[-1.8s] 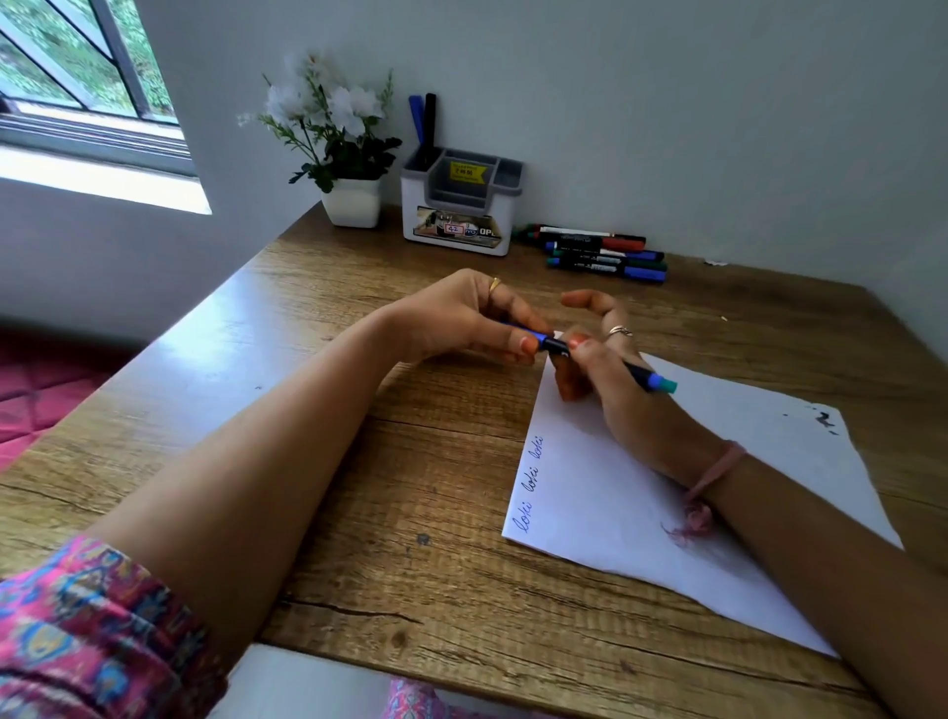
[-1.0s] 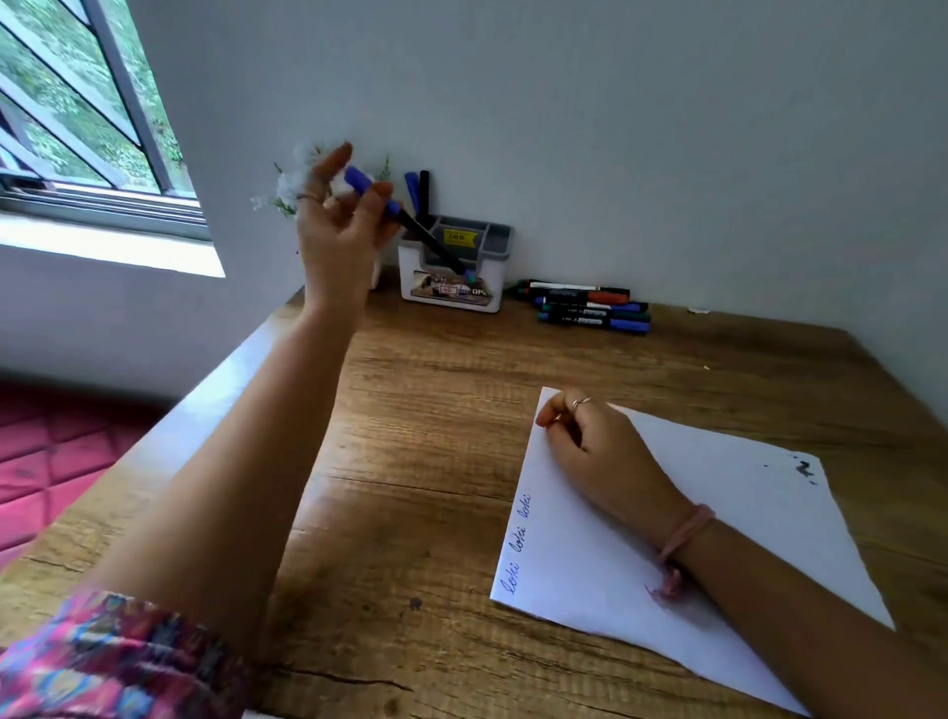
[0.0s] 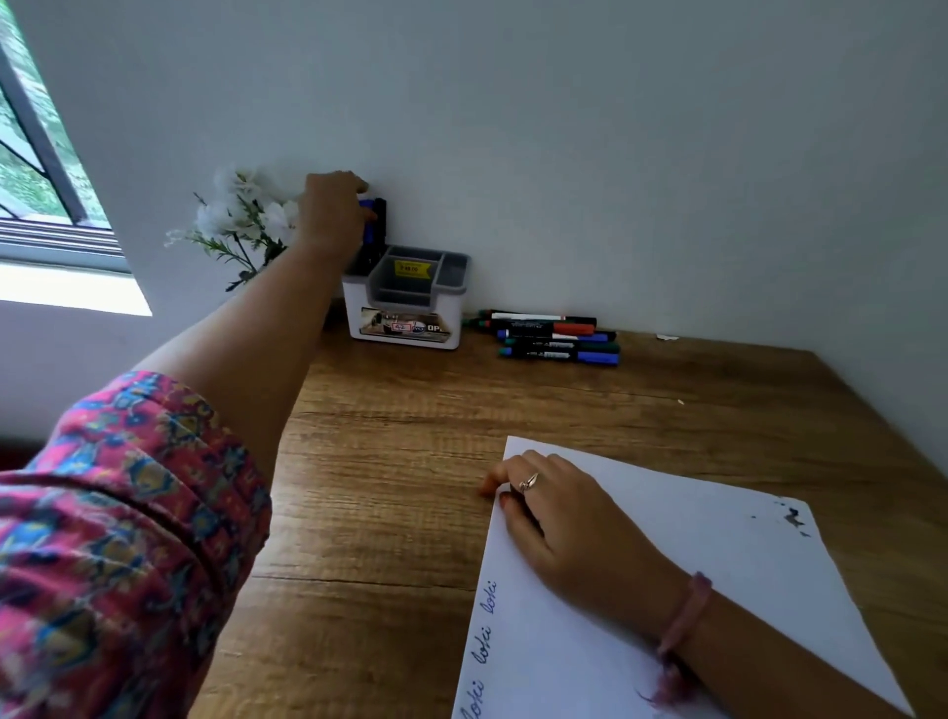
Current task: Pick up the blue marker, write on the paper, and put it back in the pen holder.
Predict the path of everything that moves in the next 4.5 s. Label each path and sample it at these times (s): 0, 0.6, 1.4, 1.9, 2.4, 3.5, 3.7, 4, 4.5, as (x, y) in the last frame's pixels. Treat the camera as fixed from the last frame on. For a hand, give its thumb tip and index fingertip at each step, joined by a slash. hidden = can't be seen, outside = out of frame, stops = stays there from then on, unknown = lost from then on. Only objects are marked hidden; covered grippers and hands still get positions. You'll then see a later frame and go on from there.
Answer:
slim blue-capped marker: (558, 354) (558, 354) (493, 369) (466, 424) (566, 436) (579, 447) (606, 456) (583, 481) (563, 484)
left hand: (365, 213)/(355, 186) (516, 310)/(511, 300) (479, 313)/(484, 323) (472, 344)/(496, 349) (555, 425)/(561, 465) (492, 460)/(502, 428) (509, 498)/(499, 448) (501, 493)/(497, 450) (502, 504)/(511, 448)
right hand: (499, 493)/(472, 487) (498, 491)/(475, 487) (503, 492)/(482, 489) (510, 449)/(502, 470) (560, 415)/(550, 448) (531, 451)/(548, 445) (556, 451)/(526, 441) (513, 547)/(498, 533) (513, 558)/(503, 557)

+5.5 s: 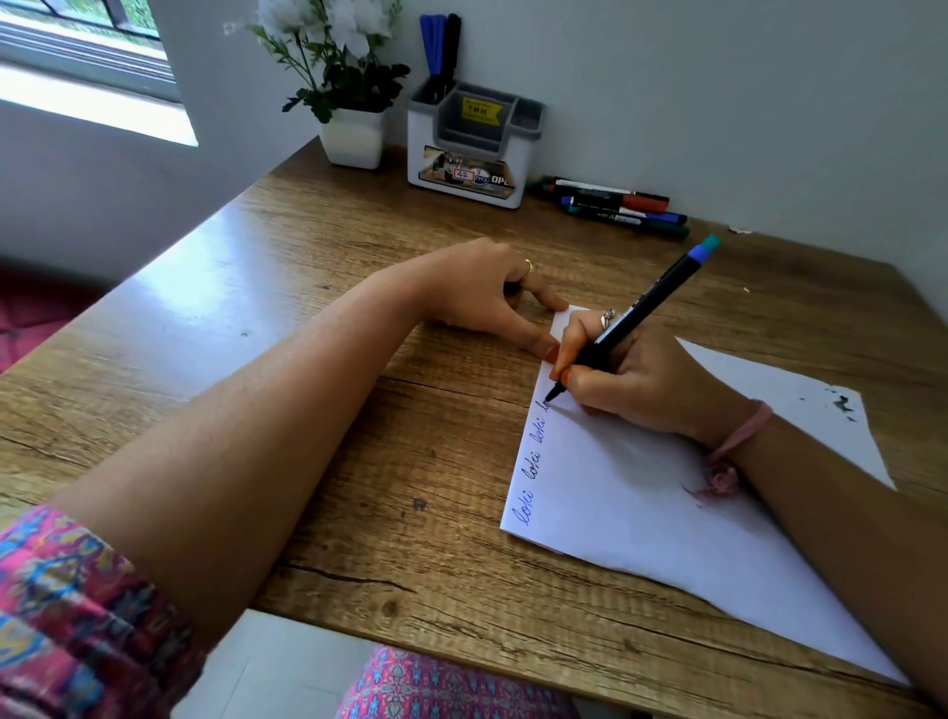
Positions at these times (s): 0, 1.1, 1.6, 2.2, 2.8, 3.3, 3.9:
slim blue-capped marker: (633, 317) (636, 307) (671, 296) (625, 308) (594, 279) (588, 237) (464, 143)
left hand: (562, 341)/(570, 301) (563, 341)/(570, 302) (562, 349)/(575, 222) (566, 346)/(596, 229) (547, 271)/(547, 241) (533, 180)/(533, 146) (413, 99)/(400, 74)
right hand: (561, 379)/(557, 377) (564, 366)/(563, 364) (591, 301)/(577, 295) (581, 290)/(590, 282) (637, 271)/(592, 234) (604, 256)/(586, 265) (567, 341)/(547, 342)

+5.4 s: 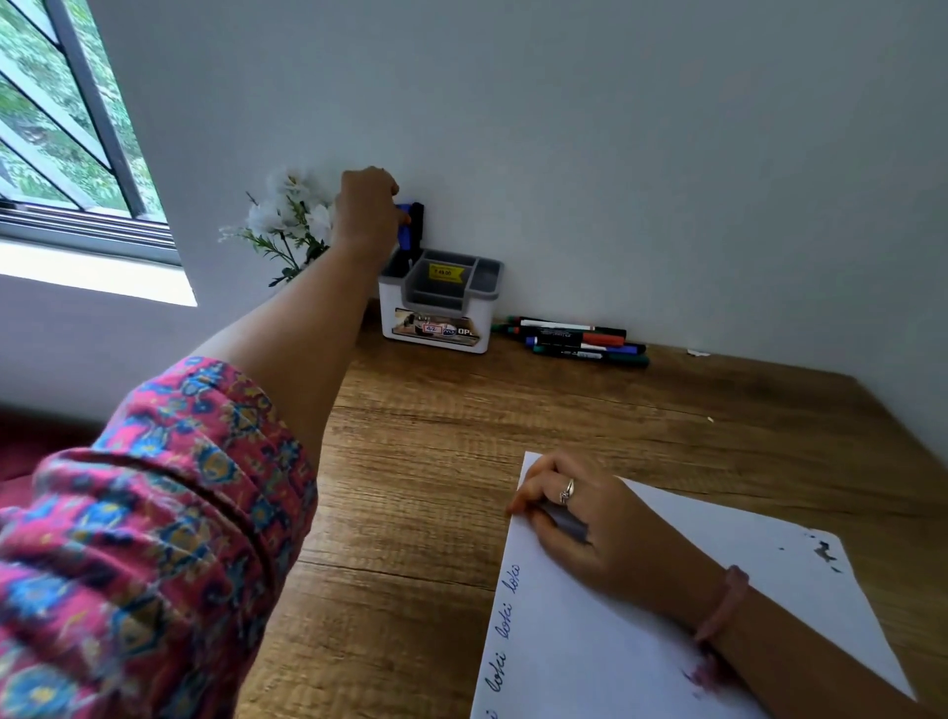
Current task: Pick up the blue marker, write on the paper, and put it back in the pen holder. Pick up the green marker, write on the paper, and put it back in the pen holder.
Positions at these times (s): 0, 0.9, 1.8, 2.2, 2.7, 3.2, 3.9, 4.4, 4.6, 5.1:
green-capped marker: (590, 356) (594, 357) (510, 361) (521, 425) (590, 440) (625, 418) (603, 493) (594, 495) stops
left hand: (401, 215)/(385, 188) (573, 351)/(556, 332) (485, 291)/(499, 317) (513, 350)/(537, 371) (584, 403)/(594, 474) (596, 421)/(602, 463) (527, 481)/(516, 479) (536, 502)/(544, 460) (535, 503)/(541, 464) (532, 502)/(535, 468)
right hand: (527, 508)/(504, 509) (530, 508)/(513, 502) (531, 504)/(511, 505) (544, 468)/(523, 463) (576, 421)/(560, 420) (611, 417)/(587, 419) (550, 499)/(518, 497) (546, 548)/(536, 550) stops

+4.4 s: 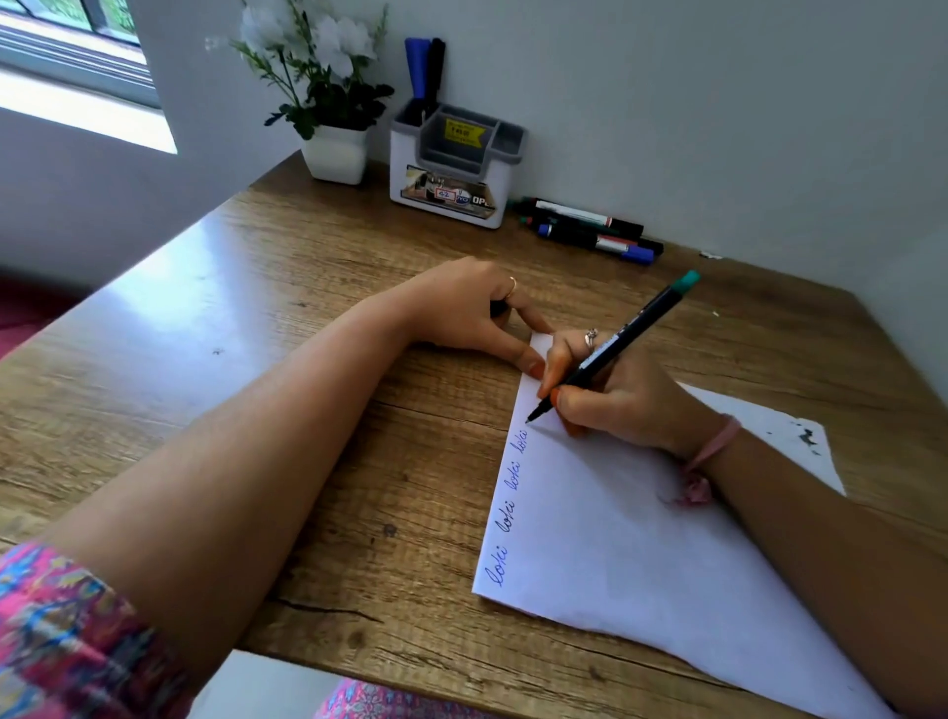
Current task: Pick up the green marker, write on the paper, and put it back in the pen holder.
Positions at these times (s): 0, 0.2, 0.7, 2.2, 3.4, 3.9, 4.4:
green-capped marker: (613, 345) (613, 348) (612, 341) (617, 334) (598, 337) (602, 345) (595, 291)
left hand: (547, 361)/(556, 326) (545, 361)/(554, 328) (543, 360)/(547, 332) (546, 361)/(549, 323) (582, 369)/(587, 261) (581, 378)/(594, 272) (512, 228)/(518, 202)
right hand: (556, 397)/(547, 395) (551, 401)/(545, 397) (549, 396)/(545, 391) (549, 384)/(550, 380) (563, 304)/(570, 271) (550, 313)/(560, 289) (563, 302)/(556, 292)

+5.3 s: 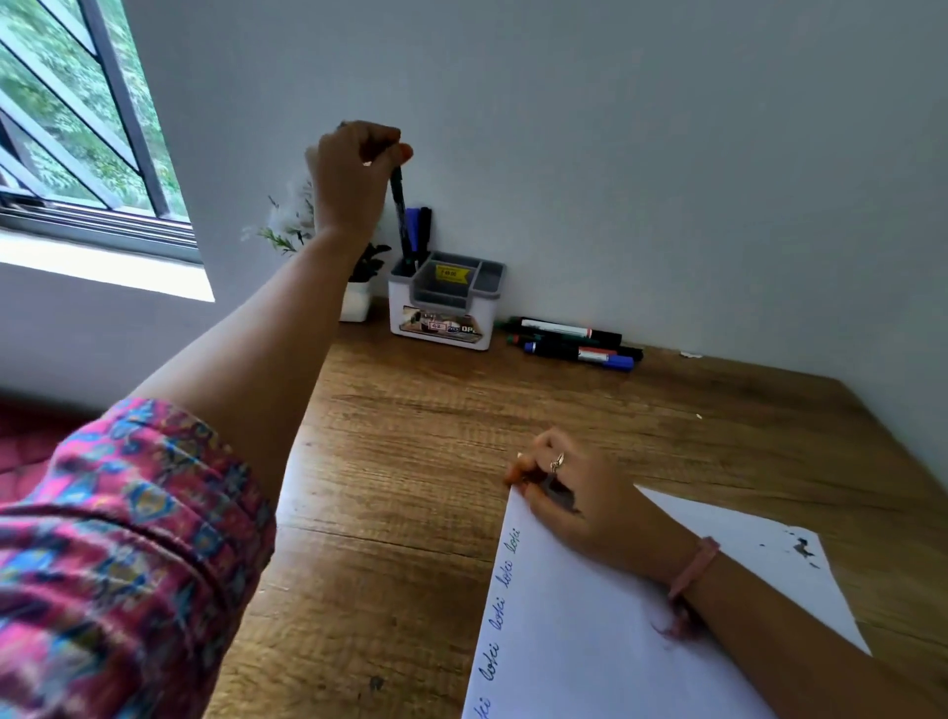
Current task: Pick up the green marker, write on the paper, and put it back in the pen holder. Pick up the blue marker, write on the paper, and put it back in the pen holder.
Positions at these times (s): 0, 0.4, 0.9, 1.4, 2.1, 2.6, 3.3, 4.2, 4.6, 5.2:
green-capped marker: (400, 208) (402, 242) stops
thick black-and-white marker with blue cap: (578, 354) (578, 354) (578, 354) (584, 354) (544, 355) (495, 388) (578, 409) (635, 380) (581, 457) (577, 453)
left hand: (410, 144)/(395, 136) (411, 201)/(398, 191) (425, 195)/(420, 171) (559, 345)/(556, 332) (527, 332)/(519, 326) (490, 336)/(504, 336) (572, 396)/(594, 468) (525, 378)/(518, 420) (526, 473)/(526, 446) (529, 478)/(527, 453)
right hand: (520, 482)/(505, 481) (519, 481)/(502, 479) (519, 480)/(502, 478) (522, 479)/(505, 476) (521, 482)/(507, 480) (529, 477)/(510, 470) (564, 395)/(557, 414) (623, 364)/(600, 377) (550, 481)/(544, 470) (549, 477)/(547, 477)

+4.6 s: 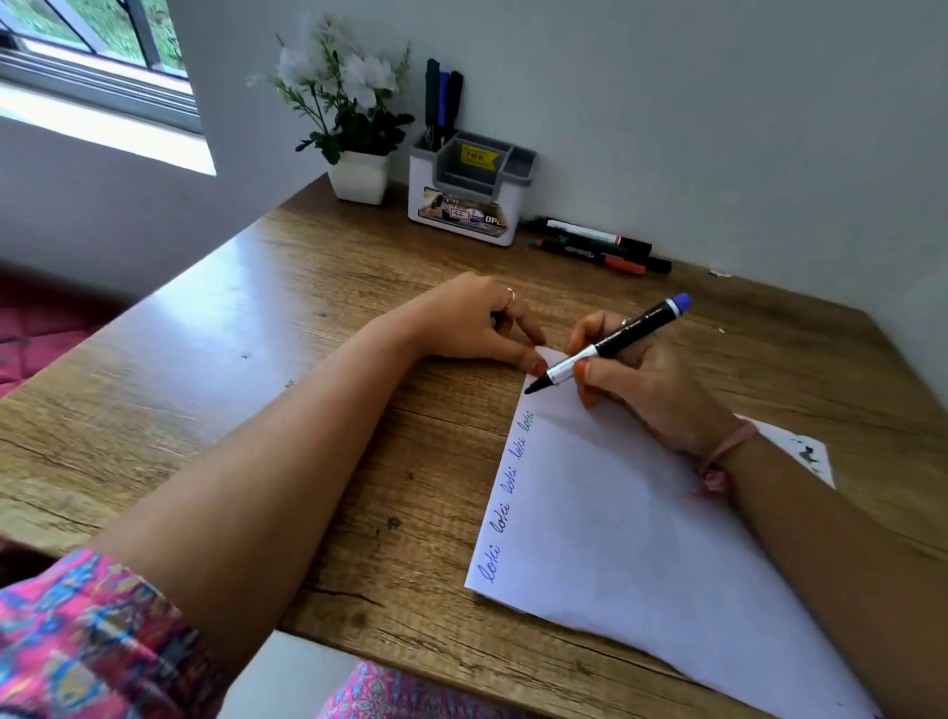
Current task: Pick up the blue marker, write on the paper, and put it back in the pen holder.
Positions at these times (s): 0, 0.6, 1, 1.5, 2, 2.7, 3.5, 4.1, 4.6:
thick black-and-white marker with blue cap: (609, 342) (600, 343) (594, 344) (597, 342) (598, 337) (606, 334) (612, 310) (576, 321) (558, 292)
left hand: (546, 362)/(547, 339) (550, 365)/(547, 343) (547, 364)/(547, 343) (548, 365)/(549, 344) (546, 362)/(545, 346) (547, 361)/(546, 343) (547, 362)/(547, 257) (555, 366)/(553, 239) (498, 284)/(511, 227)
right hand: (573, 365)/(569, 353) (572, 362)/(570, 361) (569, 363)/(568, 360) (571, 359)/(569, 360) (568, 353)/(568, 353) (578, 352)/(579, 350) (601, 307)/(575, 293) (569, 319)/(571, 313) (576, 317)/(565, 286)

